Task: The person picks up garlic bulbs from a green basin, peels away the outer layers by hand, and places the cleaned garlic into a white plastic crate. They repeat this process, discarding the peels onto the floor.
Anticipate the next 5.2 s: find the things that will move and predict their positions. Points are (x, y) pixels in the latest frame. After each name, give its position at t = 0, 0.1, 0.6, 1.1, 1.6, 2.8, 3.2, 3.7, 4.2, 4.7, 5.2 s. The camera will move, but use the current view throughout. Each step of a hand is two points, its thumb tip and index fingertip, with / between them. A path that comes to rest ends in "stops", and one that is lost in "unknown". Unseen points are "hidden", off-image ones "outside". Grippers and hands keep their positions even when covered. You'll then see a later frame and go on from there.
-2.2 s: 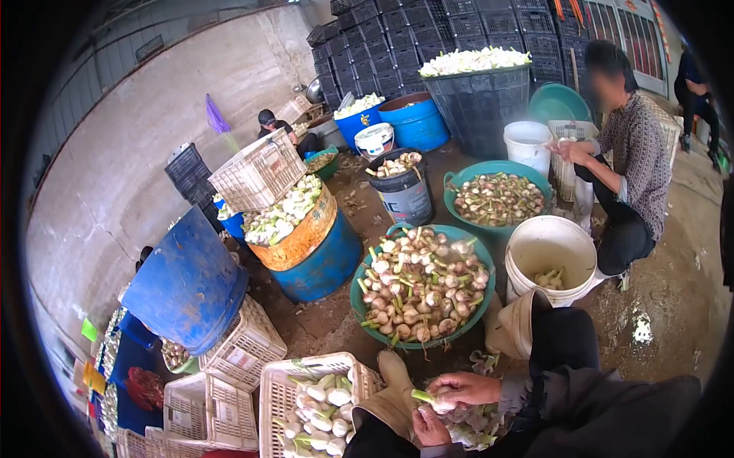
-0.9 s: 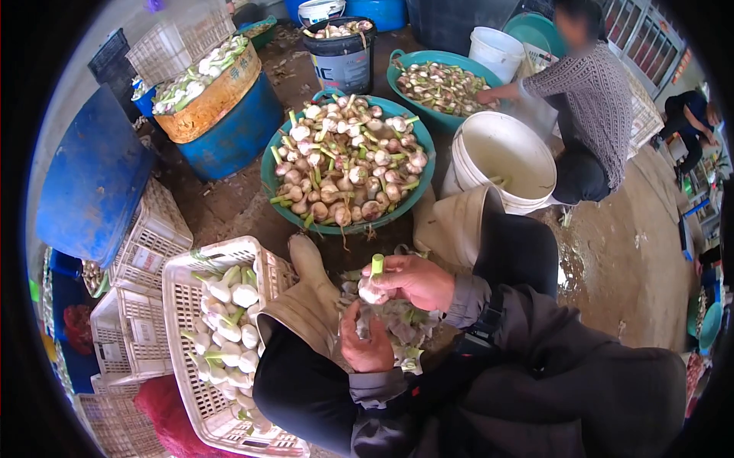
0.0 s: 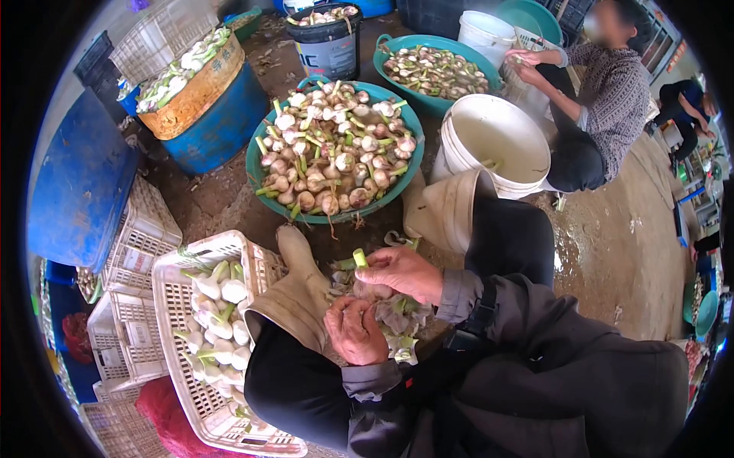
garlic bulb with short green stem: (369, 284) (372, 281) (375, 270) (364, 312) (359, 319) (350, 309) (358, 305) (367, 302) (389, 270) (388, 273) (379, 270)
left hand: (370, 311)/(365, 306) (371, 311)/(366, 308) (373, 313)/(367, 308) (361, 309)/(360, 296) (343, 321)/(349, 297) (328, 318)/(333, 310) (325, 316)/(334, 303) (338, 320)/(337, 304) (366, 318)/(361, 311) (367, 314)/(364, 302) (391, 316)/(386, 310)
right hand: (360, 274)/(360, 275) (362, 265)/(361, 269) (373, 240)/(352, 254) (358, 317)/(366, 302) (368, 331)/(343, 310) (358, 285)/(352, 304) (364, 304)/(347, 298) (359, 297)/(343, 295) (388, 240)/(376, 255) (385, 239)/(374, 261) (373, 240)/(368, 256)

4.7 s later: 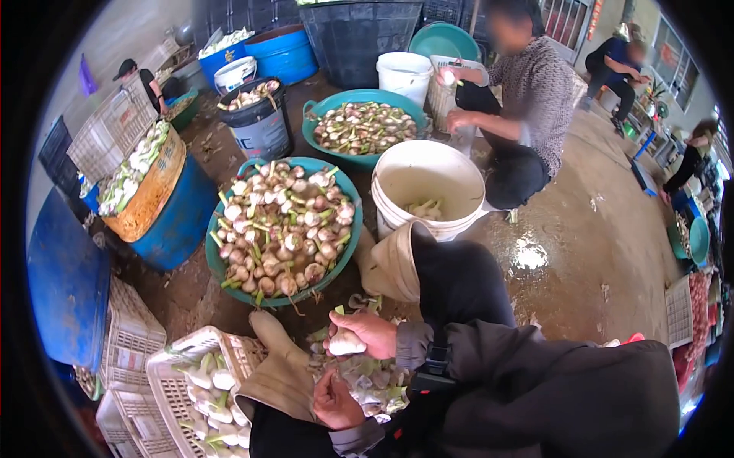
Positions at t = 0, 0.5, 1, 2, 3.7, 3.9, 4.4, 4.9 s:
large garlic bulb with long green stem: hidden hidden hidden (276, 284) (335, 375) (333, 378) (334, 386) (327, 376)
left hand: (338, 380)/(333, 370) (362, 376)/(357, 372) (370, 383)/(364, 377) (371, 366)/(364, 360) (321, 381)/(322, 369) (320, 380)/(325, 367) (323, 382)/(326, 375) (322, 386)/(317, 377)
right hand: (334, 313)/(330, 334) (326, 316)/(326, 329) (255, 368)/(261, 369) (279, 288)/(277, 281) (353, 391)/(314, 371) (355, 388)/(314, 378) (349, 397)/(313, 390) (326, 382)/(309, 357)

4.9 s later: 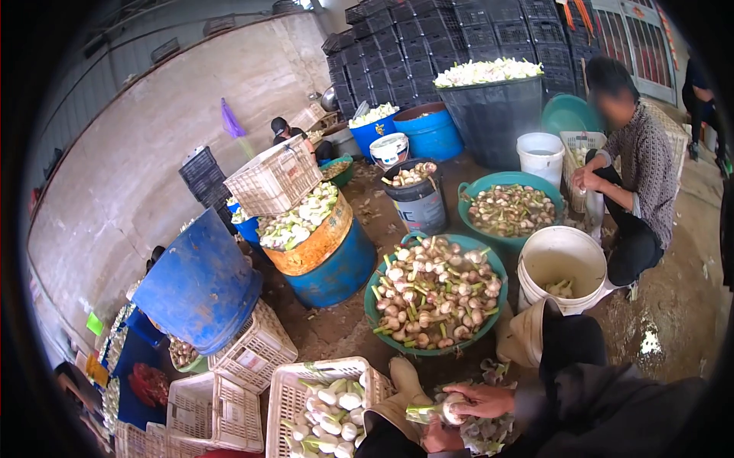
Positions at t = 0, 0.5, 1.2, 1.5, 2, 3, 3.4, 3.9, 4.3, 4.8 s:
large garlic bulb with long green stem: (452, 409) (449, 409) (462, 400) (470, 399) (481, 382) (473, 396) (476, 390) (491, 372) (485, 401) (484, 366)
left hand: (443, 418)/(440, 411) (431, 416)/(433, 414) (443, 411)/(440, 403) (431, 415)/(432, 405) (428, 418)/(430, 415) (471, 406)/(469, 413) (450, 409)/(452, 418) (480, 408)/(467, 411) (462, 406)/(462, 411) (464, 407)/(468, 417)
right hand: (454, 408)/(445, 390) (451, 411)/(449, 397) (457, 397)/(450, 391) (463, 383)/(454, 384) (484, 353)/(472, 364) (465, 382)/(460, 383) (471, 370)/(465, 373) (487, 351)/(480, 359) (468, 381)/(466, 388) (478, 347)/(468, 355)

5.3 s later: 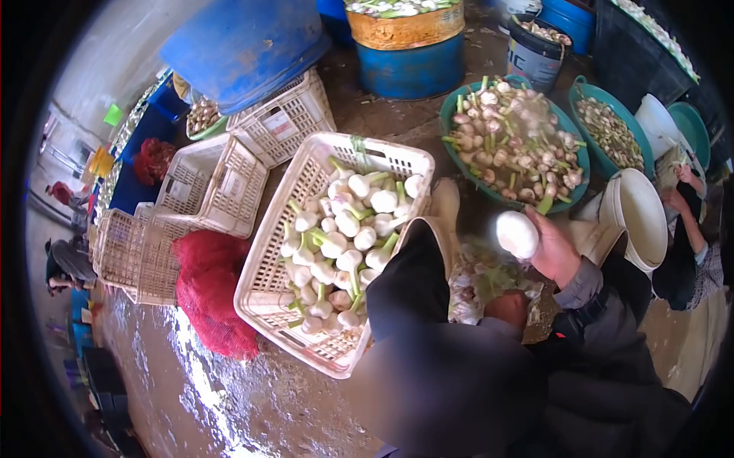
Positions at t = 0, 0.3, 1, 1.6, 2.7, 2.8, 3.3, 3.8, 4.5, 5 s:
large garlic bulb with long green stem: (517, 234) (351, 286) (299, 303) stops
garlic bulb with green stem: hidden hidden hidden hidden hidden hidden (548, 164) (537, 216) (521, 268) (535, 252)
left hand: (525, 300)/(518, 303) (521, 293)/(513, 295) (523, 287)/(518, 297) (538, 297)/(528, 296) (544, 287)/(541, 283) (543, 285)/(540, 282) (542, 291)/(540, 286) (528, 271)/(518, 257) (509, 261)/(503, 263) (529, 269)/(519, 263)
right hand: (529, 205)/(510, 211) (470, 209)/(453, 215) (541, 211)/(540, 215) (552, 211)/(552, 213) (525, 163)/(524, 153) (505, 159)/(501, 144) (545, 169)/(548, 157) (538, 197)/(538, 219) (520, 266)/(530, 273) (534, 234)/(541, 240)

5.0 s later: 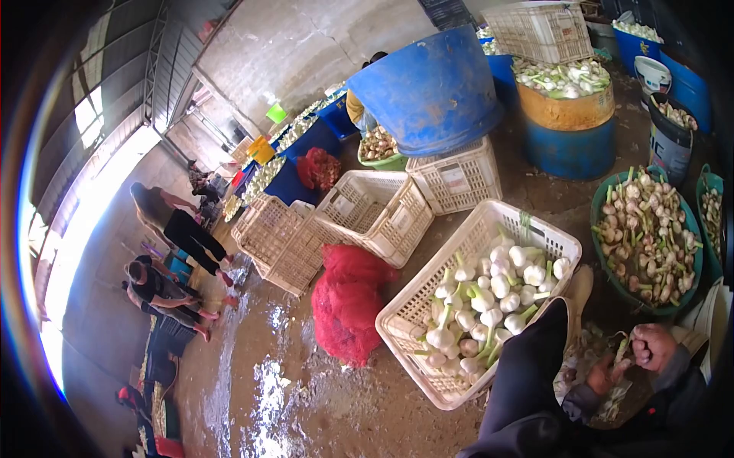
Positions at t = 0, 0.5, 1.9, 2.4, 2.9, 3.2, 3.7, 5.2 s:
garlic bulb with green stem: (633, 347) (641, 351) (618, 356) (616, 348) (614, 346) (616, 350) (619, 352) (669, 332)
left hand: (624, 362)/(619, 355) (610, 351)/(609, 358) (601, 358)/(605, 354) (603, 346)/(609, 347) (599, 348)/(602, 350) (599, 348)/(602, 349) (607, 350)/(608, 352) (588, 344)/(591, 347)
right hand: (637, 330)/(640, 336) (640, 355)/(642, 337) (616, 370)/(615, 346) (629, 341)/(620, 331) (619, 347)/(617, 338) (621, 350)/(620, 338) (624, 344)/(621, 339) (680, 309)/(667, 314)

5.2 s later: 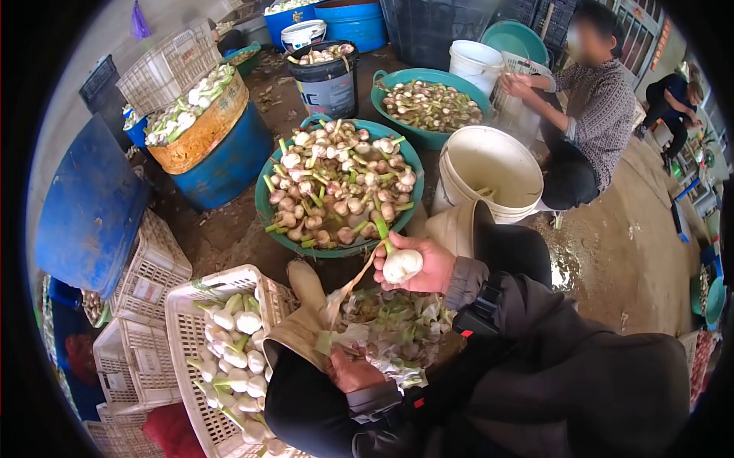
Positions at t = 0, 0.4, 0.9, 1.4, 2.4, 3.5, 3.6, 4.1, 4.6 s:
garlic bulb with green stem: (401, 264) (397, 279) (412, 326) (370, 288) hidden hidden hidden hidden hidden
unpeeled garlic bulb with green stem: hidden hidden hidden hidden hidden (350, 216) (349, 215) (360, 221) (385, 312)
left hand: (332, 348)/(338, 345) (393, 338)/(376, 335) (384, 332)/(378, 323) (392, 332)/(386, 327) (407, 336)/(399, 328) (417, 328)/(415, 322) (417, 329)/(412, 320) (394, 326)/(382, 319) (401, 320)/(402, 319)
right hand: (395, 234)/(380, 254) (385, 252)/(375, 267) (388, 337)/(392, 337) (347, 281)/(352, 282) (366, 229)/(364, 219) (339, 217)/(352, 215) (340, 217)/(353, 213) (361, 226)/(370, 224) (394, 318)/(386, 309)

